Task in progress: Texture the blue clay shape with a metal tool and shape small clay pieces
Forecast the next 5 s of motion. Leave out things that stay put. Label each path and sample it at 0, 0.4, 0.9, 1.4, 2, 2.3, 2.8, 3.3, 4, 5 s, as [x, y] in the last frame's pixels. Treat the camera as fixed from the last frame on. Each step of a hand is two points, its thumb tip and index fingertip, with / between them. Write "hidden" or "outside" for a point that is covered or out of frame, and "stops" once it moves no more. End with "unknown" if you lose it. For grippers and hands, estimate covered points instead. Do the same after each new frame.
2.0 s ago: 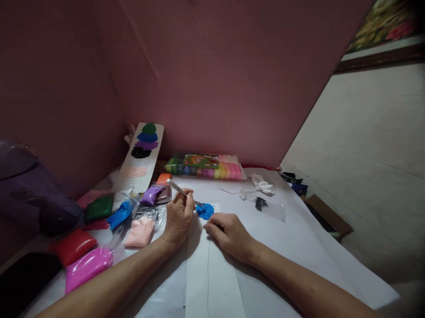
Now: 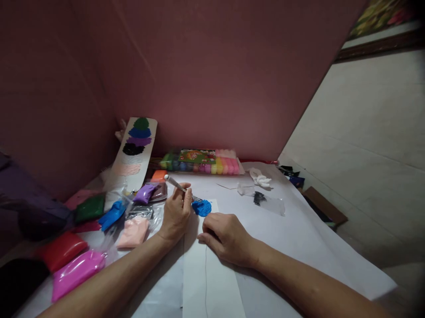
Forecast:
small metal fork: [183, 190] [185, 190] [181, 189] [175, 190] [176, 189] [174, 191] [240, 194] [221, 180] stops
left hand: [189, 190]/[191, 186] [191, 191]/[191, 187] [185, 190]/[185, 185] [180, 190]/[182, 184] [179, 190]/[181, 184] [183, 192]/[184, 184] [225, 240]/[216, 246] [226, 251]/[218, 253] stops
right hand: [201, 235]/[208, 238] [201, 237]/[207, 238] [201, 237]/[207, 238] [201, 237]/[207, 238] [201, 236]/[208, 238] [207, 221]/[208, 225] [222, 201]/[220, 204] [209, 194]/[210, 196] stops

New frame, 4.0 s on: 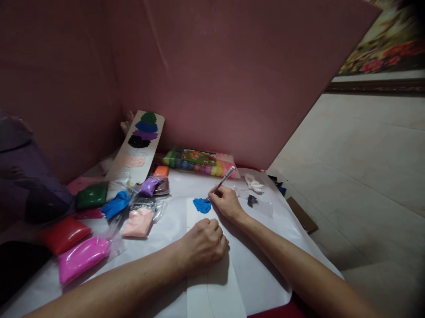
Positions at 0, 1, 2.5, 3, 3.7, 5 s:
small metal fork: [220, 184] [221, 182] [226, 185] [221, 181] [207, 183] [198, 183]
right hand: [212, 193]/[209, 195] [213, 192]/[210, 195] [217, 192]/[216, 195] [208, 191]/[209, 192] [205, 195]/[200, 196] [197, 196]/[192, 195]

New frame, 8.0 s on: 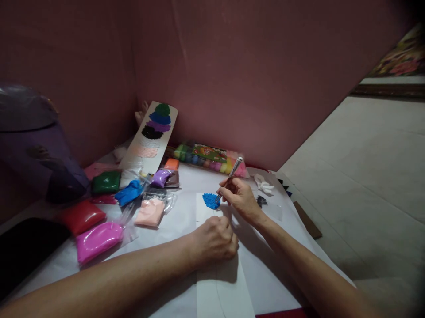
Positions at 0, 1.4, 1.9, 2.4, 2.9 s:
small metal fork: [228, 179] [222, 182] [220, 184] [224, 180] [224, 184]
right hand: [221, 187]/[220, 185] [215, 192]/[213, 192] stops

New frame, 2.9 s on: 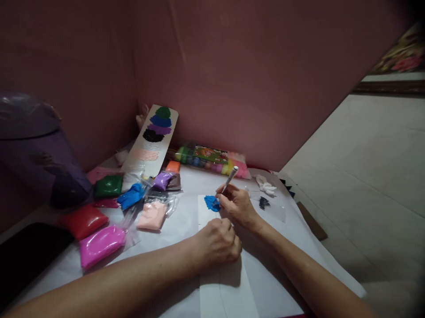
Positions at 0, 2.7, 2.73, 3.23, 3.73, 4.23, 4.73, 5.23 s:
small metal fork: [226, 185] [250, 226] [250, 226] [250, 226] [250, 226] [250, 226] [248, 219] [247, 219]
left hand: [238, 241]/[229, 244] [240, 243]/[225, 242] [240, 243]/[225, 242] [239, 242]/[225, 242] [240, 243]/[226, 241] [236, 247]/[224, 243] [236, 258]/[227, 257] [255, 229]/[246, 235]

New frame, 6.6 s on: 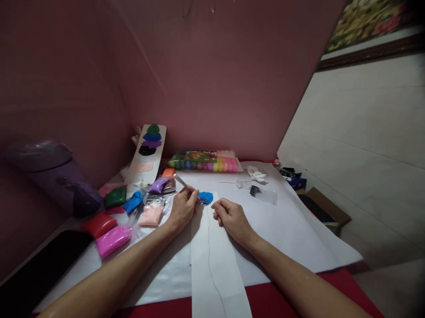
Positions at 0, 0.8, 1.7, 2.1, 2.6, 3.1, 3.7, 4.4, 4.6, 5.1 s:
small metal fork: [190, 190] [188, 190] [189, 191] [187, 190] [181, 189] [189, 190] [181, 187] [181, 188] [182, 188] [185, 189]
left hand: [199, 190]/[198, 199] [196, 192]/[198, 194] [197, 193]/[200, 196] [194, 192]/[197, 194] [188, 189]/[190, 188] [197, 191]/[198, 192] [190, 186]/[192, 189] [188, 186]/[191, 193] [190, 186]/[193, 195] [191, 189]/[195, 198]

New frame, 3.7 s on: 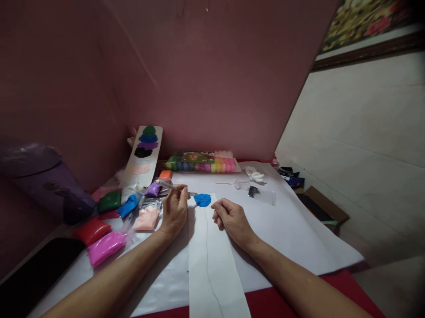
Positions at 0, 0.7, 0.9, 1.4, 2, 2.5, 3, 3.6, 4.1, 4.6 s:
left hand: [187, 189]/[189, 191] [185, 188]/[188, 195] [186, 189]/[190, 198] [188, 192]/[192, 201] [182, 191]/[187, 190] [187, 193]/[191, 193] [182, 191]/[187, 189] [183, 191]/[188, 190] [187, 194]/[192, 193] [184, 192]/[188, 190]

